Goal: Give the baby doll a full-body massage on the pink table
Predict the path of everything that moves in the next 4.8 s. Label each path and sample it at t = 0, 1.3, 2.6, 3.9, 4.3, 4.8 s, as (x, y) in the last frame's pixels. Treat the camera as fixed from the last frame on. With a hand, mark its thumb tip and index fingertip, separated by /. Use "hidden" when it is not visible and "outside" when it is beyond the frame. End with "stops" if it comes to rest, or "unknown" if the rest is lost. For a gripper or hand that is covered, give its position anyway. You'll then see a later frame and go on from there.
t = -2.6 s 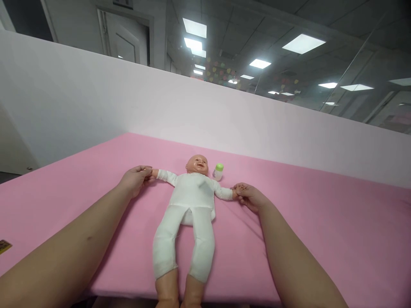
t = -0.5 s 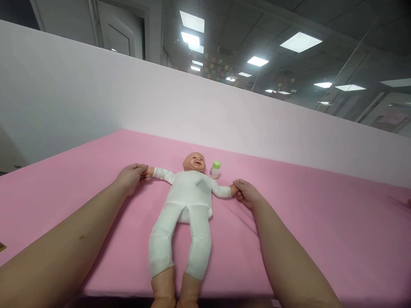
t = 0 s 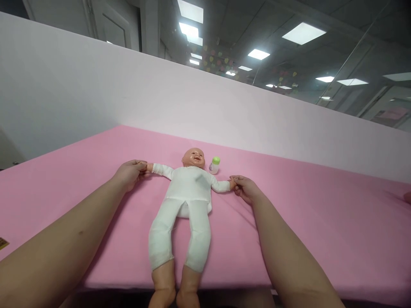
left hand: (148, 165)/(147, 164) (147, 164)/(148, 165) (167, 166)/(163, 166) (159, 164)/(158, 166) (161, 163)/(157, 164) (177, 179)/(185, 172)

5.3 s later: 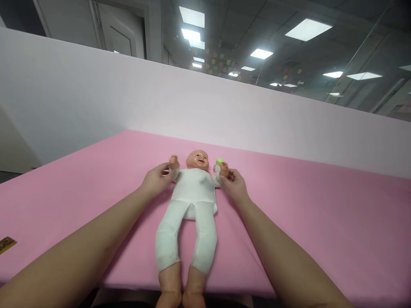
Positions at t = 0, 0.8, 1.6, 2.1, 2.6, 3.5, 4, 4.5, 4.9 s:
left hand: (176, 172)/(175, 166) (167, 166)/(162, 165) (185, 181)/(188, 172) (165, 165)/(162, 164) (168, 165)/(161, 161) (184, 183)/(188, 172) (165, 166)/(164, 166) (173, 168)/(169, 164) (185, 181)/(187, 177)
right hand: (221, 177)/(224, 172) (233, 172)/(239, 164) (210, 187)/(204, 181) (231, 173)/(233, 171) (229, 173)/(234, 165) (211, 187)/(203, 181) (232, 173)/(235, 171) (227, 173)/(234, 163) (209, 188)/(203, 187)

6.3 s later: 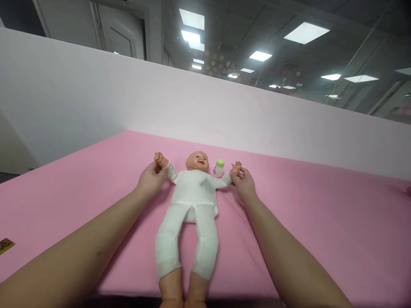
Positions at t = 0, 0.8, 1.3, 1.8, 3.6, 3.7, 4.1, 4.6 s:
right hand: (231, 174)/(235, 167) (211, 187)/(207, 178) (235, 174)/(240, 169) (233, 173)/(240, 168) unknown

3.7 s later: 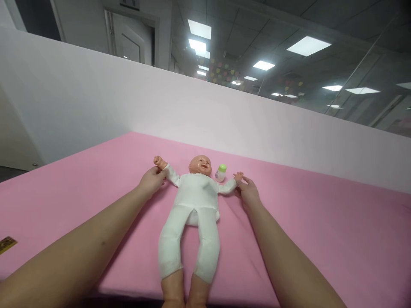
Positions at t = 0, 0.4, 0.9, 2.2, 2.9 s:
left hand: (170, 170)/(166, 172) (187, 185)/(187, 176) (187, 188)/(189, 182) (188, 186)/(190, 179) (189, 185)/(190, 179)
right hand: (237, 178)/(239, 176) (215, 186)/(214, 179) unknown

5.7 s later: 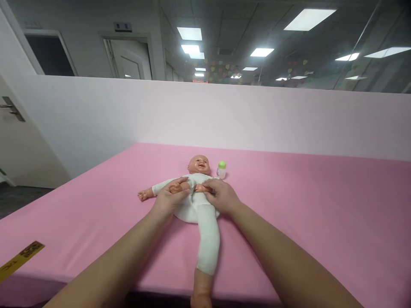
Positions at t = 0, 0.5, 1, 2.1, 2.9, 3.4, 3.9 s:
left hand: (192, 189)/(186, 179) (171, 244)/(167, 222) (166, 268)/(162, 248) (190, 182)/(184, 182) unknown
right hand: (206, 193)/(202, 190) (225, 177)/(228, 169) (235, 178)/(243, 173) (211, 187)/(209, 180) unknown

